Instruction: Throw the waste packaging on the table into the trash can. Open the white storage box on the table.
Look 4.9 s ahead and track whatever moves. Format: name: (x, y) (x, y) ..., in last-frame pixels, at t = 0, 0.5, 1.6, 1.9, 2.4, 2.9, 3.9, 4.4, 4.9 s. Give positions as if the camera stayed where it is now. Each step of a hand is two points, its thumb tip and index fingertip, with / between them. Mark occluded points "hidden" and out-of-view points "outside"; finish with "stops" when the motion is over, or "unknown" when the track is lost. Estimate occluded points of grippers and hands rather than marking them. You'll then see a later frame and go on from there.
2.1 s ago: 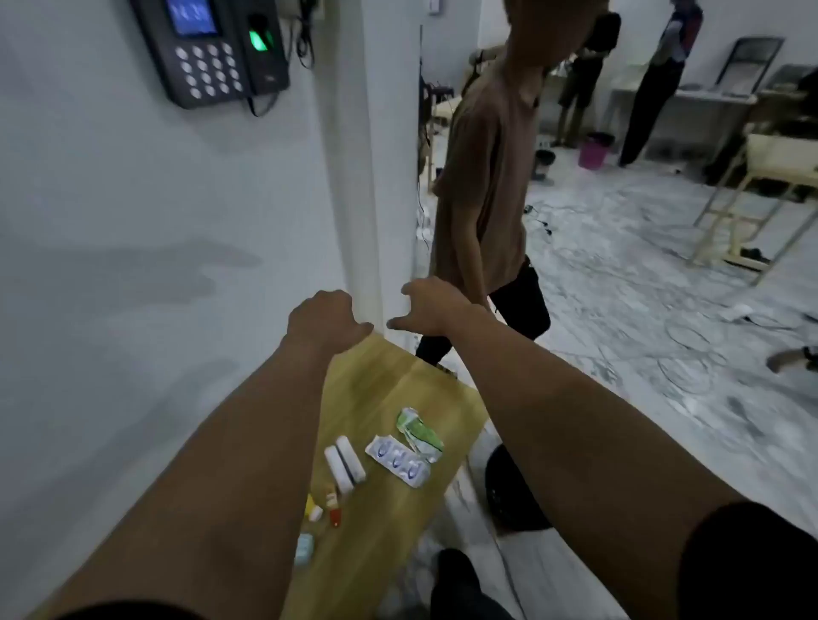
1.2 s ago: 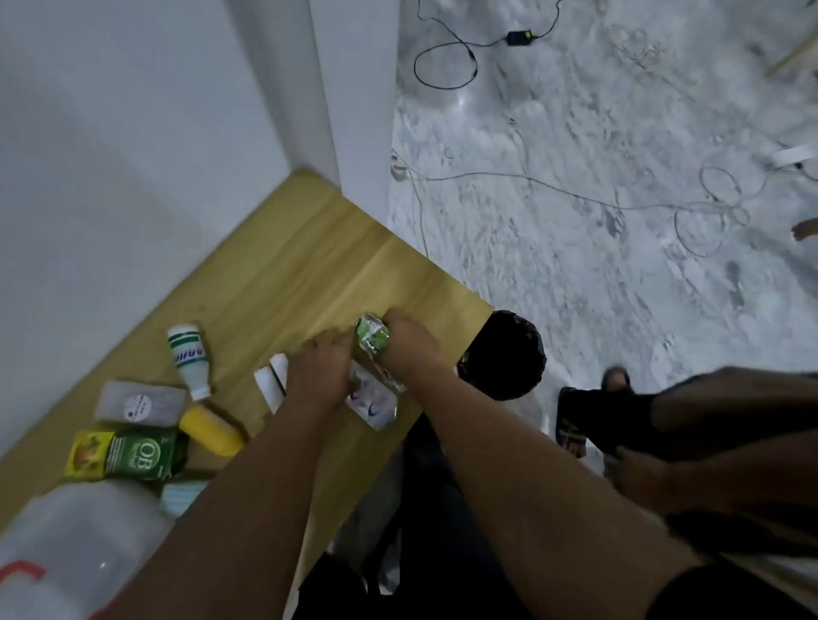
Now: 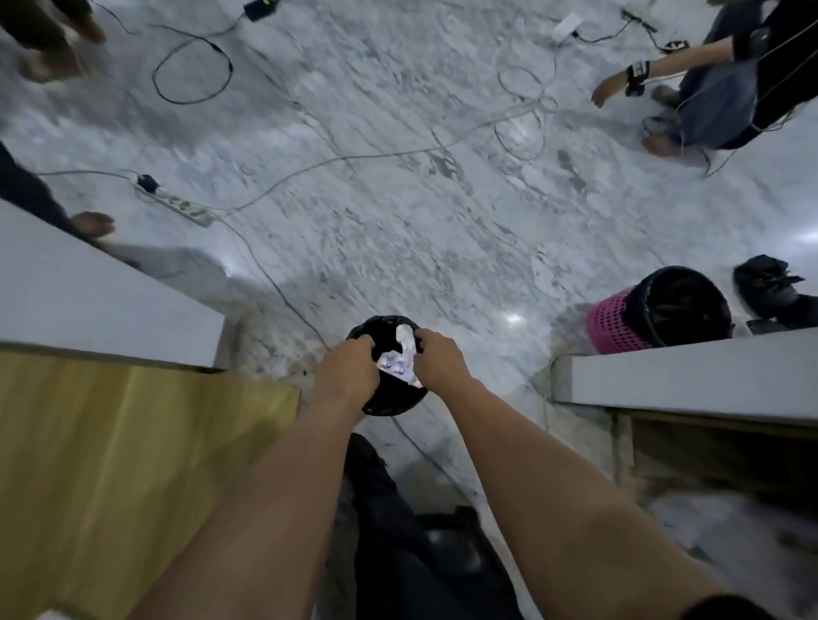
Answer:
left hand: (364, 362)/(367, 352) (296, 386)/(294, 366) outside outside outside outside outside outside outside
right hand: (423, 360)/(419, 342) (364, 379)/(365, 356) outside outside outside outside outside outside outside

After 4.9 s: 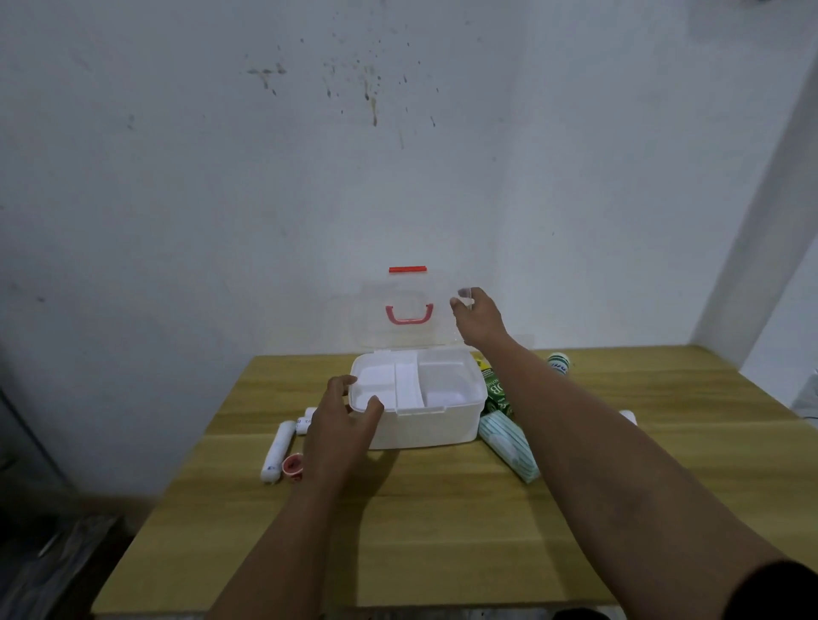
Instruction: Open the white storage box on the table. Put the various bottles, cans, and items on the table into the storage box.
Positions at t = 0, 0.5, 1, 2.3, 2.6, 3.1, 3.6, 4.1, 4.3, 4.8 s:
clear storage box lid with red handle and latch: (409, 308) (410, 318) (410, 346) (435, 363) stops
green and yellow medicine carton: (493, 389) (493, 389) (493, 389) (484, 379) (494, 371) (482, 346) (465, 387) (458, 390) (457, 388) (446, 392)
left hand: (378, 399)/(355, 375) (376, 397)/(355, 364) (369, 411)/(366, 373) (401, 423)/(359, 377) (407, 421)/(356, 377) (424, 423)/(363, 378) stops
right hand: (452, 299)/(459, 297) (454, 318)/(470, 317) (453, 332)/(467, 357) (488, 407)/(499, 391) (501, 368)/(519, 340) (503, 350)/(509, 316) (469, 397)/(472, 354) (460, 399)/(459, 360) (459, 403)/(462, 356) (451, 412)/(455, 388)

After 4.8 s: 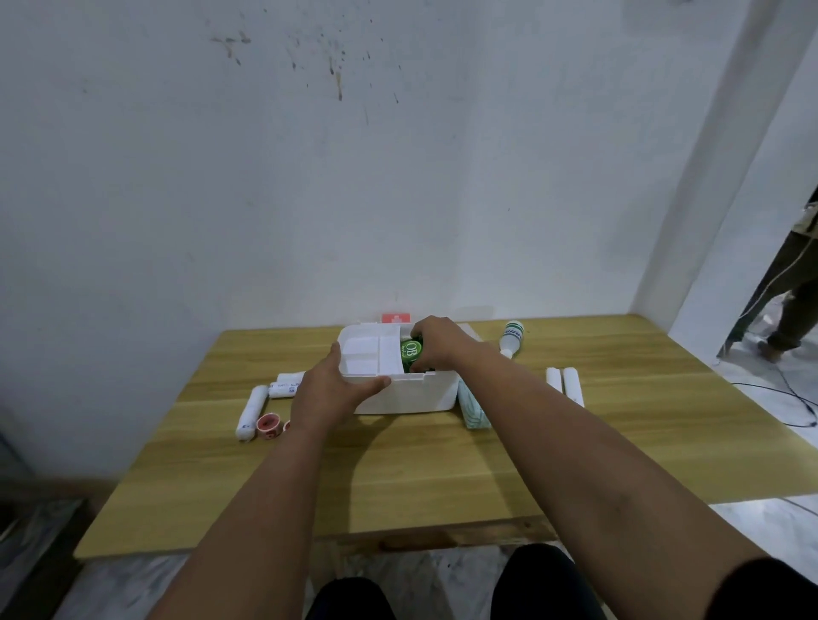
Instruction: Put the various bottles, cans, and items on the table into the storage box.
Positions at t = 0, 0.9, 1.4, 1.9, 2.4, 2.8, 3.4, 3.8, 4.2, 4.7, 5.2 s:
small clear plastic case: (469, 331) (469, 331) (469, 331) (469, 331) (466, 332) (462, 326) (450, 303) (425, 354) (412, 355) stops
right hand: (415, 371)/(419, 351) (389, 348)/(403, 326) (389, 348)/(403, 327) (441, 302)/(442, 295) (465, 340)/(473, 333) (471, 352)/(470, 349) (467, 318)/(463, 298) (443, 361)/(432, 343) (422, 367)/(407, 342) (384, 349)/(395, 327) (384, 346)/(395, 326)

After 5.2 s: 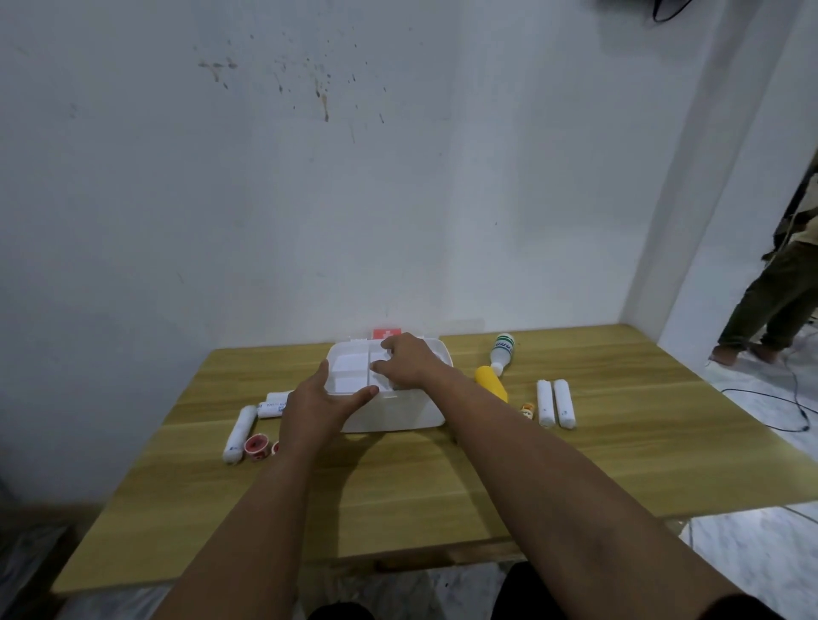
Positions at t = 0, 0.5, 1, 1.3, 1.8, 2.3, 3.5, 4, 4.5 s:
light blue pack of masks: (465, 416) (465, 416) (471, 418) (482, 364) (423, 379) (403, 385) hidden (397, 377) (397, 377)
right hand: (373, 363)/(385, 342) (464, 356)/(463, 352) (461, 424)/(476, 399) (482, 375)/(486, 349) (440, 383)/(421, 365) (396, 382)/(396, 355) (377, 375)/(390, 349) (408, 327)/(413, 321) (492, 393)/(495, 383)

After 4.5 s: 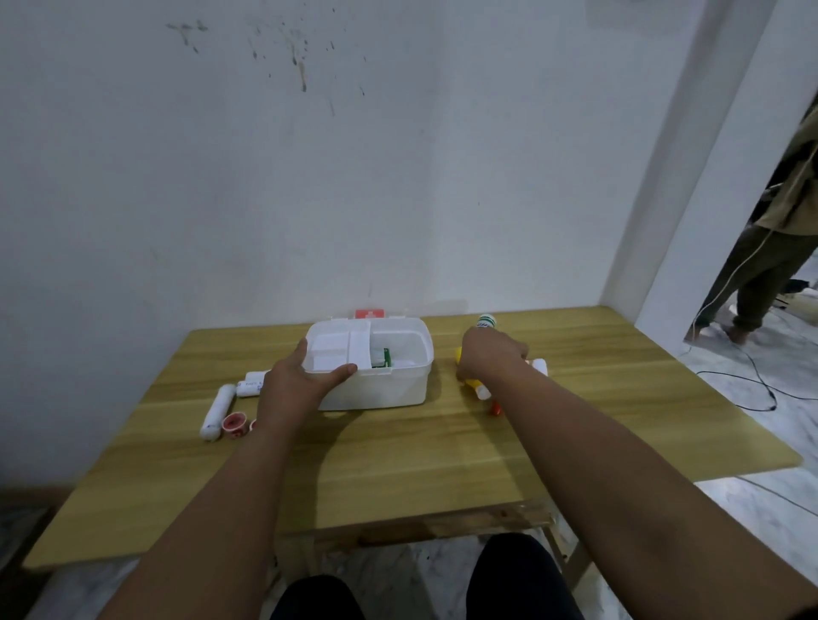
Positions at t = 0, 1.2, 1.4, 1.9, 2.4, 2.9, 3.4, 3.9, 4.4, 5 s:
yellow bottle with white cap: (469, 373) (414, 310) (407, 338) (401, 351) (401, 341) stops
white bottle with green striped label: (486, 322) (486, 322) (486, 322) (486, 322) (486, 322) (472, 309) (474, 315) (472, 324) (434, 280) (410, 345)
right hand: (471, 371)/(474, 361) (421, 285)/(418, 271) (411, 313)/(403, 304) (404, 328)/(386, 319) (468, 322)/(464, 310) (482, 349)/(486, 334) (476, 346)/(474, 329) (493, 322)/(494, 313) (439, 251)/(442, 239) (409, 338)/(405, 322)

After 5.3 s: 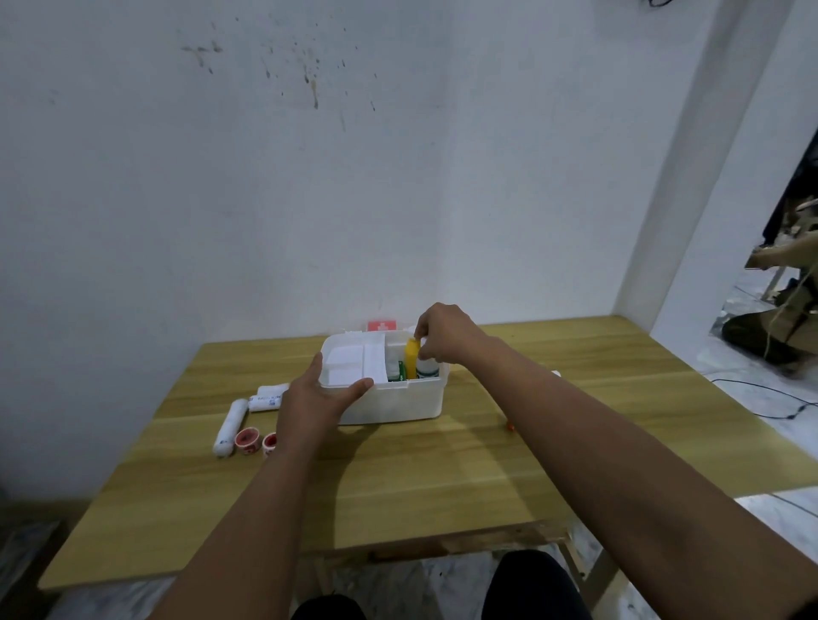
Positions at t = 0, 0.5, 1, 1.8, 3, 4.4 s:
small bottle with red cap: (510, 424) (510, 424) (501, 423) (458, 321) hidden (410, 374)
pair of white gauze rolls: (546, 392) (546, 392) (546, 392) (546, 392) hidden (523, 410)
right hand: (423, 356)/(419, 339) (494, 358)/(499, 351) (504, 398)/(505, 405) (449, 329)/(467, 312) (400, 368)/(399, 363) (510, 394)/(512, 396)

